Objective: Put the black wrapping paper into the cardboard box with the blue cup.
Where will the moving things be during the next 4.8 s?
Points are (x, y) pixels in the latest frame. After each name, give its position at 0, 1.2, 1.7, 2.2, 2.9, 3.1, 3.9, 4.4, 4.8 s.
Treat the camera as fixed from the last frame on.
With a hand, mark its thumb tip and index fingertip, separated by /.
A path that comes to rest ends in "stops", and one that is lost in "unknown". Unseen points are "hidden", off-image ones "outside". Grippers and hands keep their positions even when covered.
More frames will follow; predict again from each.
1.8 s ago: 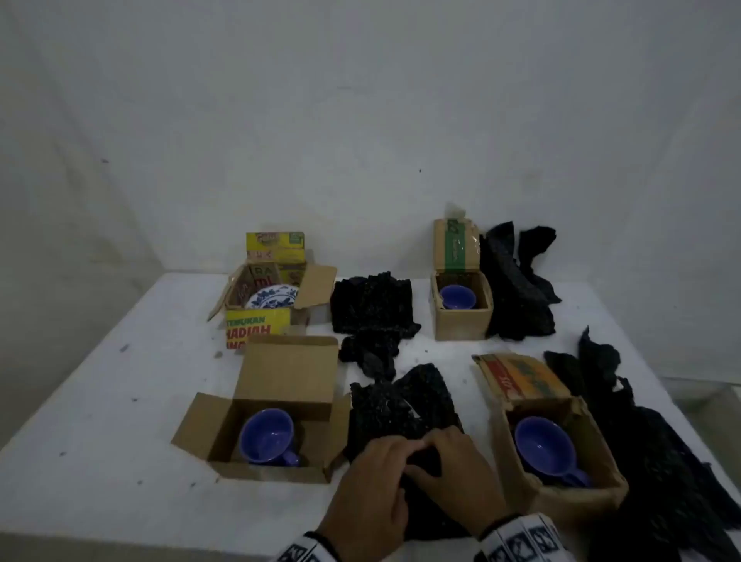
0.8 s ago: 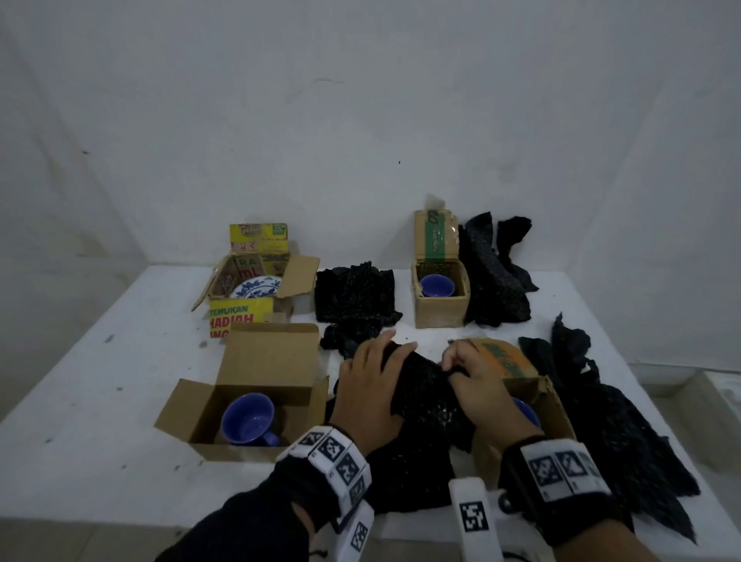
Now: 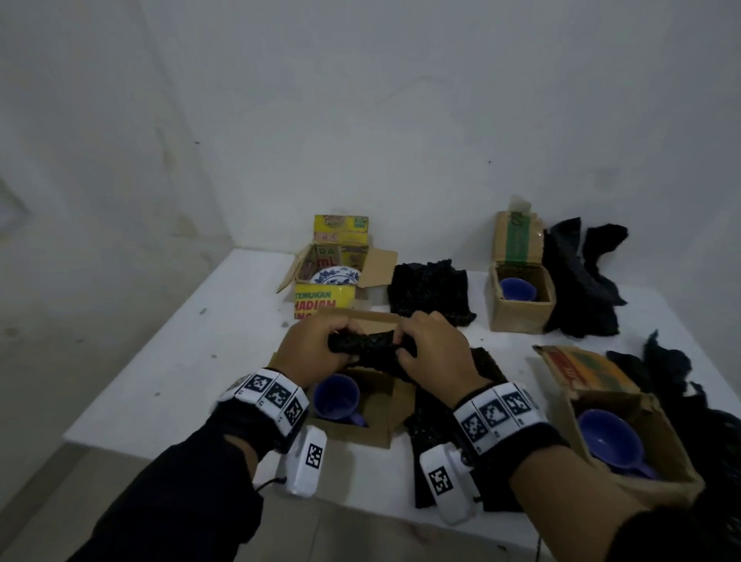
black bubble wrap piece: (370, 348) (338, 378) (360, 372) hidden hidden hidden hidden (383, 401) (383, 401)
black bubble wrap piece: (484, 369) (484, 369) (484, 369) (484, 369) (484, 369) (484, 369) (484, 369) (472, 384) (490, 401)
left hand: (355, 361)/(361, 339) (296, 362)/(302, 347) unknown
right hand: (400, 344)/(395, 338) (349, 370)/(352, 356) (344, 374)/(360, 395) (361, 418)/(357, 402) (328, 399)/(357, 371) (331, 388)/(367, 388) (343, 377)/(367, 386) (476, 371)/(480, 362) (490, 442)/(507, 423)

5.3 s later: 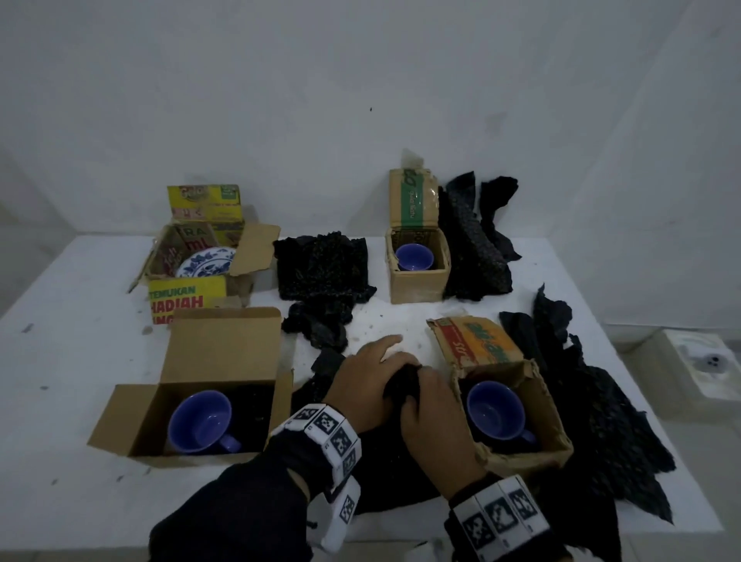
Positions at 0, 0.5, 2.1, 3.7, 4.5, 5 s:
black bubble wrap piece: (403, 385) (323, 300) (190, 417) (166, 413) (162, 420) (156, 401)
left hand: (403, 391)/(418, 362) (277, 315)/(267, 294) (138, 408)/(155, 378) (103, 396)/(137, 375) unknown
right hand: (408, 390)/(403, 380) (352, 306)/(344, 288) (178, 400)/(206, 385) (129, 440)/(161, 445) (199, 389)/(214, 393) (119, 427)/(160, 434)

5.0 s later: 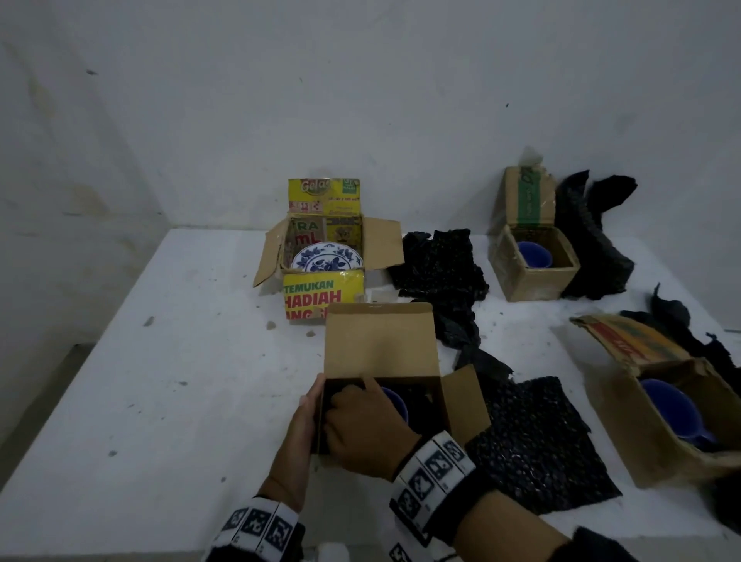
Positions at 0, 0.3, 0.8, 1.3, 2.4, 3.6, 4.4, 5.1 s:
black bubble wrap piece: (331, 396) (337, 421) stops
black bubble wrap piece: (542, 443) (542, 443) (542, 443) (525, 424) (588, 358) (414, 370) (422, 386) (426, 389)
left hand: (308, 397)/(324, 375) (310, 397)/(327, 375) (403, 372)/(392, 347) (539, 438)/(542, 387) (614, 367)/(601, 344) (325, 391)/(325, 372) (332, 408)/(325, 376) (327, 409)/(326, 377)
right hand: (321, 423)/(342, 430) (380, 400)/(391, 378) (465, 381)/(453, 364) (533, 429)/(532, 390) (646, 352)/(648, 343) (426, 435)/(444, 435) (374, 414)/(401, 420) (375, 408)/(394, 408)

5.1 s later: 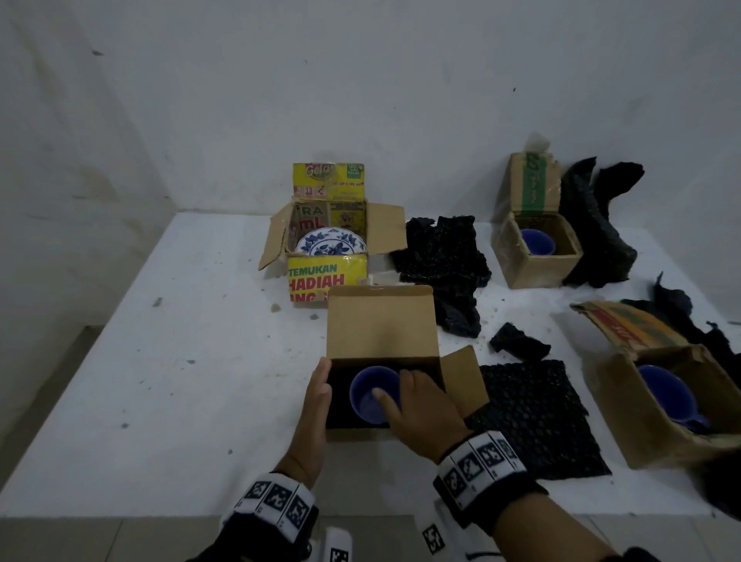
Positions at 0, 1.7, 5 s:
black bubble wrap piece: (426, 371) (406, 375) (426, 389)
small black wrap scrap: (519, 343) (519, 343) (329, 419)
left hand: (329, 385)/(328, 357) (306, 361)/(321, 354) (293, 409)/(327, 377)
right hand: (376, 387)/(394, 388) (412, 389)/(407, 378) (337, 407)/(330, 403)

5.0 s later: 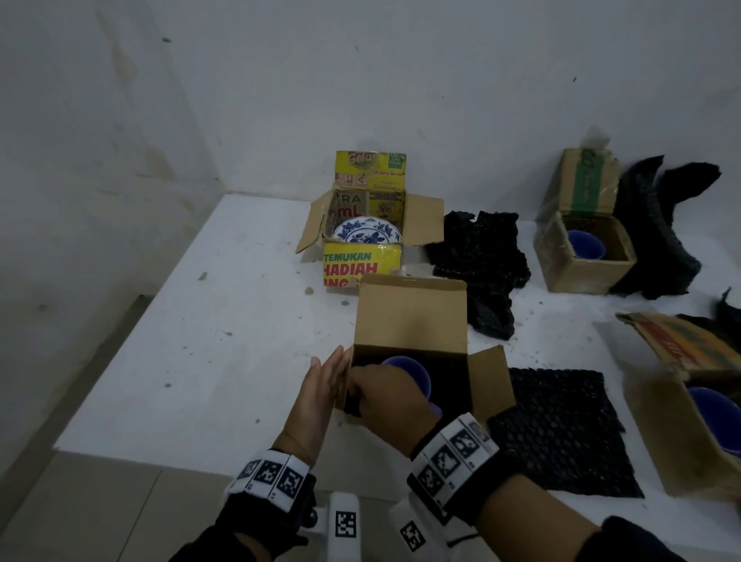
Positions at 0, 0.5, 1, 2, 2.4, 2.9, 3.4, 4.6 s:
small black wrap scrap: (352, 402) (355, 380) (359, 384) hidden hidden hidden hidden hidden
square black bubble wrap sheet: (565, 429) (565, 429) (565, 429) (538, 422) (537, 440) (611, 422) (449, 336) (393, 386)
right hand: (361, 390)/(354, 386) (357, 394)/(370, 397) (366, 399)/(369, 395) (591, 435)/(609, 394) (592, 431)/(598, 419) (670, 415)/(693, 401) (525, 311)/(523, 306) (392, 412)/(394, 358)

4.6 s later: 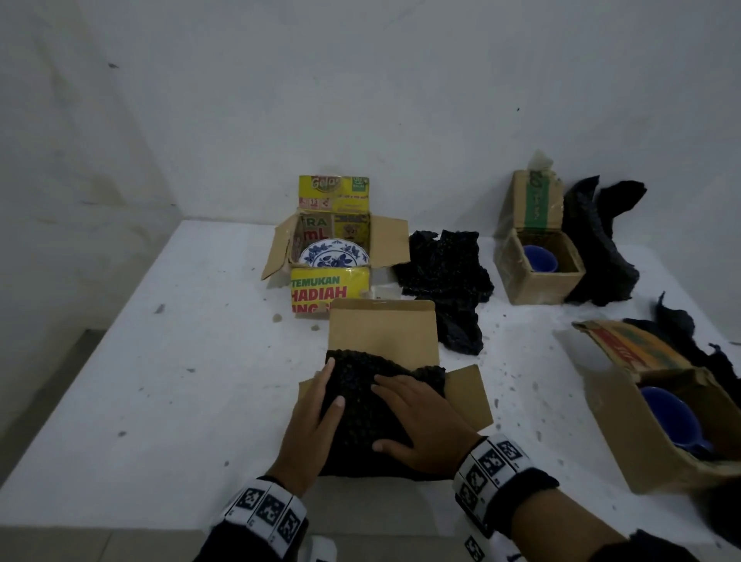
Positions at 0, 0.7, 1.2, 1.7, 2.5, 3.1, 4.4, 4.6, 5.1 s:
left hand: (345, 395)/(336, 357) (336, 384)/(333, 362) (323, 380)/(324, 359) (323, 377)/(332, 363) (316, 390)/(334, 368) (316, 390)/(331, 365) (325, 387)/(331, 362) stops
right hand: (371, 441)/(370, 383) (356, 419)/(366, 375) (356, 433)/(344, 398) (345, 433)/(333, 407) (364, 440)/(343, 412) (363, 440)/(342, 429) (409, 423)/(419, 429) (383, 426)/(397, 387) (347, 445)/(360, 397)

